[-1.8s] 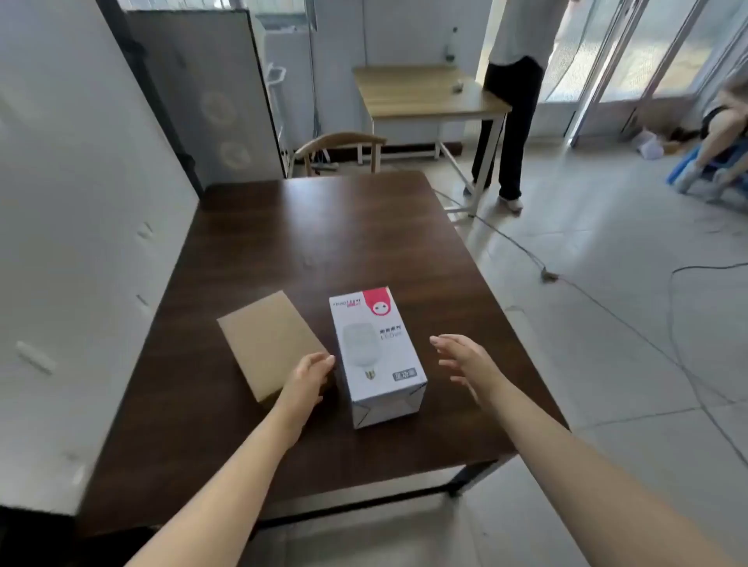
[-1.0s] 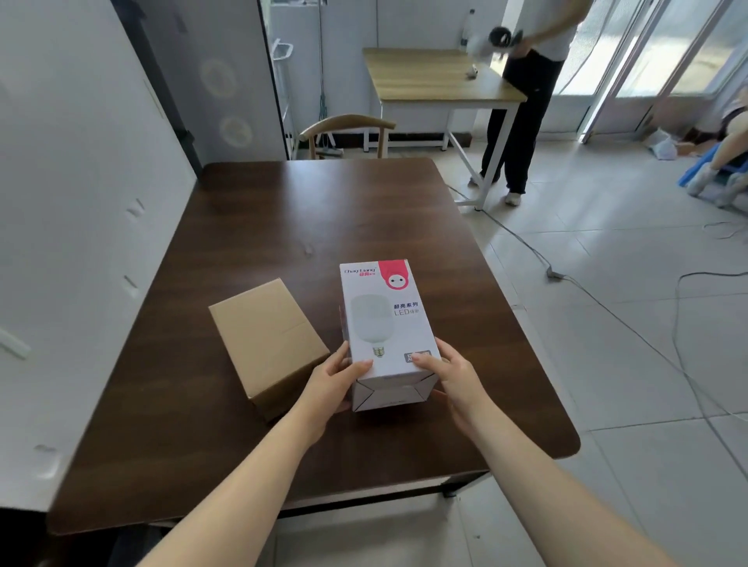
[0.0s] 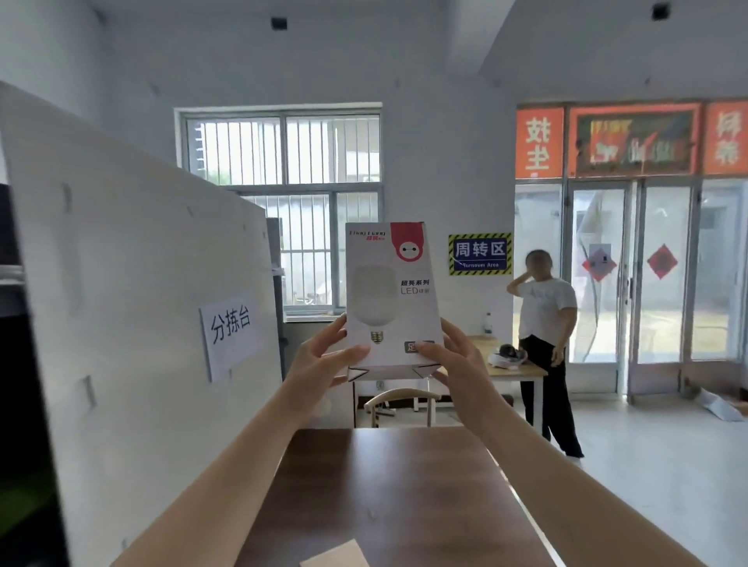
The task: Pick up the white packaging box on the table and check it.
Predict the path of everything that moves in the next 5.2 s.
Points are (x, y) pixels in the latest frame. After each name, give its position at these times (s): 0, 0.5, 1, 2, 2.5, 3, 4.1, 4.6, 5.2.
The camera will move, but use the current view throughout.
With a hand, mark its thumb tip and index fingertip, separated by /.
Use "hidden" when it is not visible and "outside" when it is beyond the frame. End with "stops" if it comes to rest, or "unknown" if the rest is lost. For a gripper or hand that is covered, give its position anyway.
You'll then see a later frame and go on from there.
white LED bulb packaging box: (393, 299) (350, 307) (352, 315) (378, 335) (376, 335) (366, 332) (375, 341) (334, 337) (278, 322)
left hand: (374, 349)/(361, 312) (331, 361)/(321, 320) (313, 374)/(327, 344) (347, 359)/(344, 320) (347, 365)/(348, 325) (317, 356)/(329, 325) (334, 366)/(340, 331) (293, 359)/(302, 329) (245, 342)/(248, 315)
right hand: (415, 349)/(425, 320) (370, 356)/(382, 322) (387, 343)/(385, 341) (400, 374)/(394, 351) (416, 361)/(412, 339) (415, 361)/(401, 358) (402, 367)/(407, 337) (356, 365)/(372, 328) (300, 347)/(312, 315)

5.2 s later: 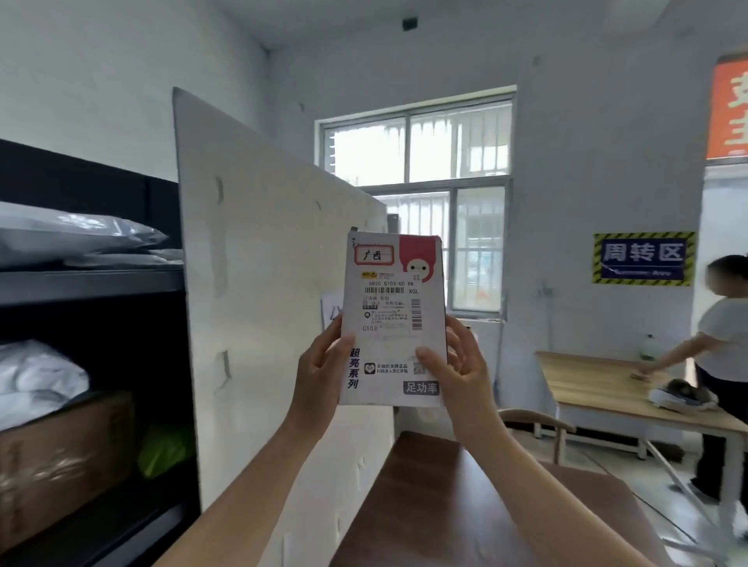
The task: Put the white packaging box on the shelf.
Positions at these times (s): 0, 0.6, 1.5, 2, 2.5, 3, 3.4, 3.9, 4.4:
white LED bulb packaging box: (393, 320) (294, 344) hidden hidden hidden hidden hidden hidden hidden
left hand: (356, 339)/(362, 309) (261, 380)/(237, 338) unknown
right hand: (416, 352)/(431, 315) (321, 384)/(332, 333) unknown

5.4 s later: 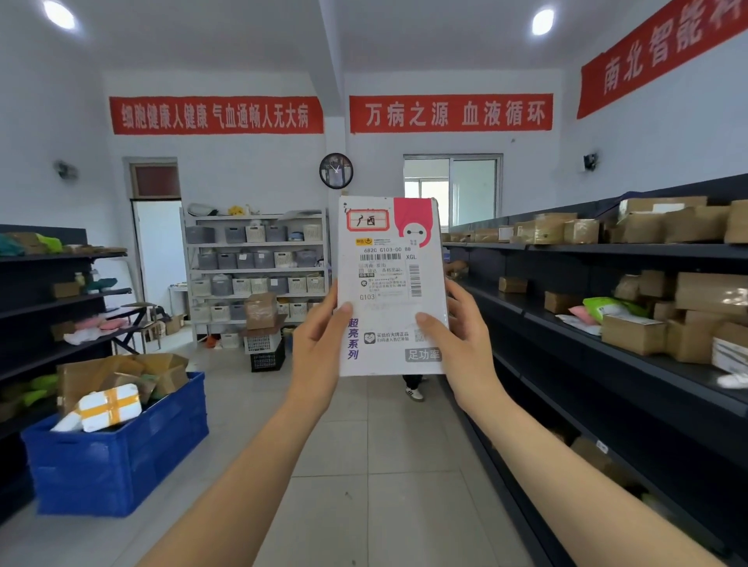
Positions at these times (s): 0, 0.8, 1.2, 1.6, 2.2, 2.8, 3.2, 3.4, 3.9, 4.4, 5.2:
white LED bulb packaging box: (392, 286) (508, 272) (577, 280) (667, 317) outside outside outside outside outside outside outside
left hand: (349, 307)/(352, 275) (481, 282)/(482, 266) (558, 289)/(567, 271) (641, 325)/(659, 302) outside outside outside outside outside outside outside
right hand: (418, 316)/(436, 277) (524, 291)/(541, 269) (601, 305)/(623, 282) (688, 348)/(745, 328) outside outside outside outside outside outside outside

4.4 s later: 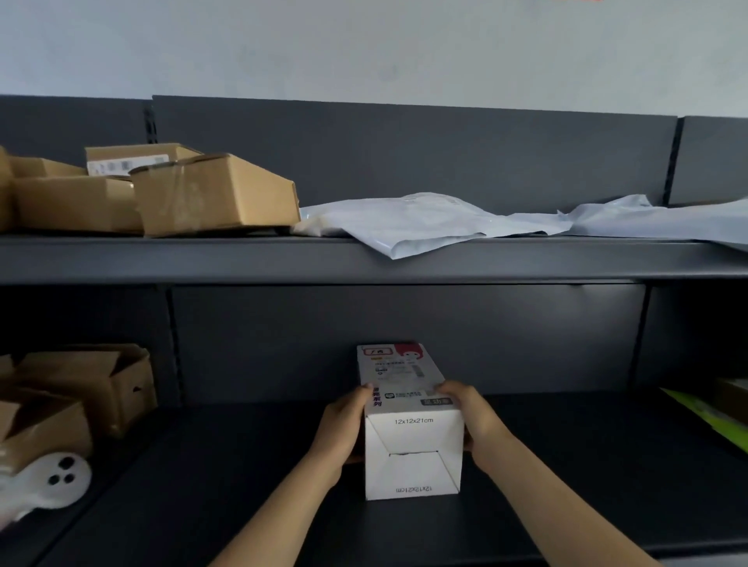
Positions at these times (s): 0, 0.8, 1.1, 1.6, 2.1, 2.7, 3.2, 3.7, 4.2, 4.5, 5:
white LED bulb packaging box: (408, 419) (412, 436) (412, 436) (412, 436) (412, 436) hidden hidden hidden hidden hidden hidden
left hand: (371, 384)/(384, 400) (343, 404)/(334, 370) (327, 533)/(320, 424) unknown
right hand: (434, 391)/(429, 398) (476, 406)/(490, 375) (582, 527)/(581, 421) unknown

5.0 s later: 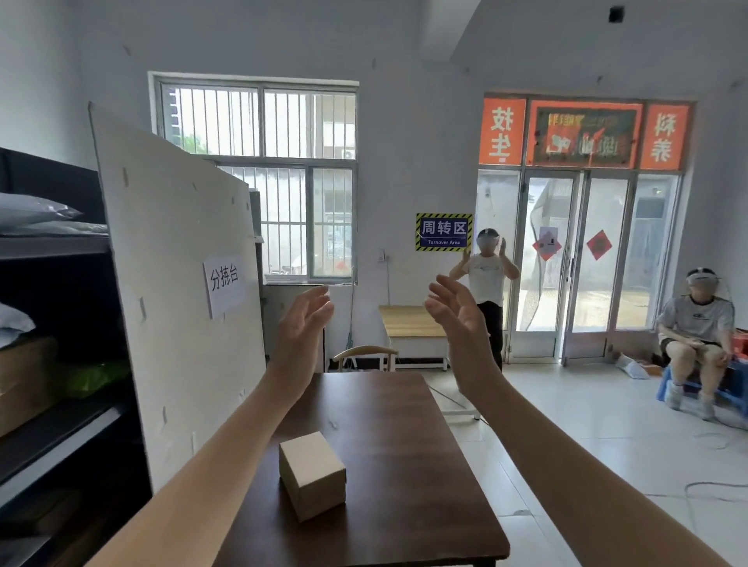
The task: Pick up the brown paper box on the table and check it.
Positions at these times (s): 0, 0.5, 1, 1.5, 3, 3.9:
left hand: (334, 306)/(338, 286) (296, 282)/(306, 268) (324, 266)/(324, 256) (321, 267)/(322, 261) (299, 372)/(300, 369) (291, 457)/(285, 457)
right hand: (424, 301)/(429, 274) (359, 280)/(368, 265) (376, 265)/(379, 254) (366, 270)/(369, 261) (342, 359)/(344, 356) (326, 450)/(325, 456)

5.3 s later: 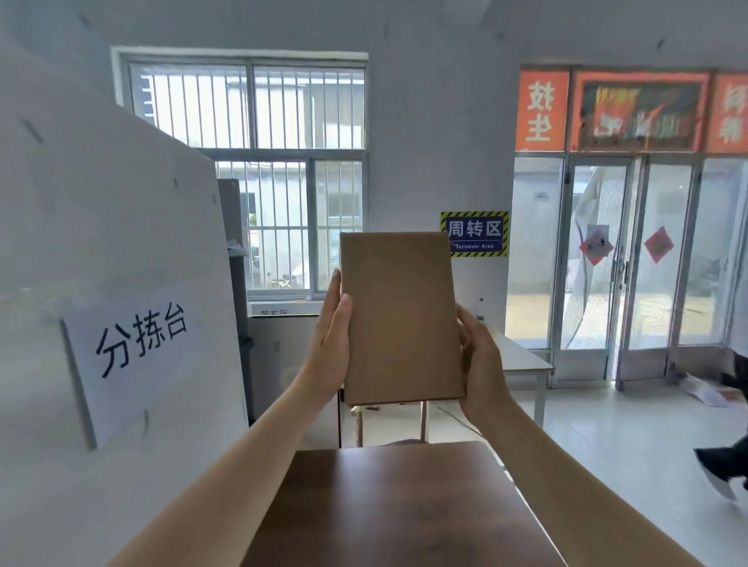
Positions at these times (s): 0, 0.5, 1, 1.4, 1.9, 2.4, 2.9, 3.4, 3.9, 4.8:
brown cardboard box: (401, 318) (375, 313) (381, 322) (393, 306) (421, 302) (440, 327) (419, 322) (421, 325) (421, 319) (411, 343)
left hand: (347, 295)/(350, 268) (320, 289)/(340, 267) (326, 299)/(347, 284) (394, 303)/(362, 257) (396, 293)/(361, 258) (388, 316)/(381, 283) (368, 316)/(384, 312) (345, 311)/(333, 271) (391, 311)/(356, 270) (358, 328)/(357, 295)
right hand: (452, 310)/(432, 305) (430, 308)/(420, 309) (437, 325)/(411, 329) (433, 312)/(426, 310) (435, 321)/(448, 290) (440, 339)/(437, 306) (449, 320)/(461, 291) (440, 335)/(445, 318) (437, 327)/(452, 308) (454, 319)/(446, 293)

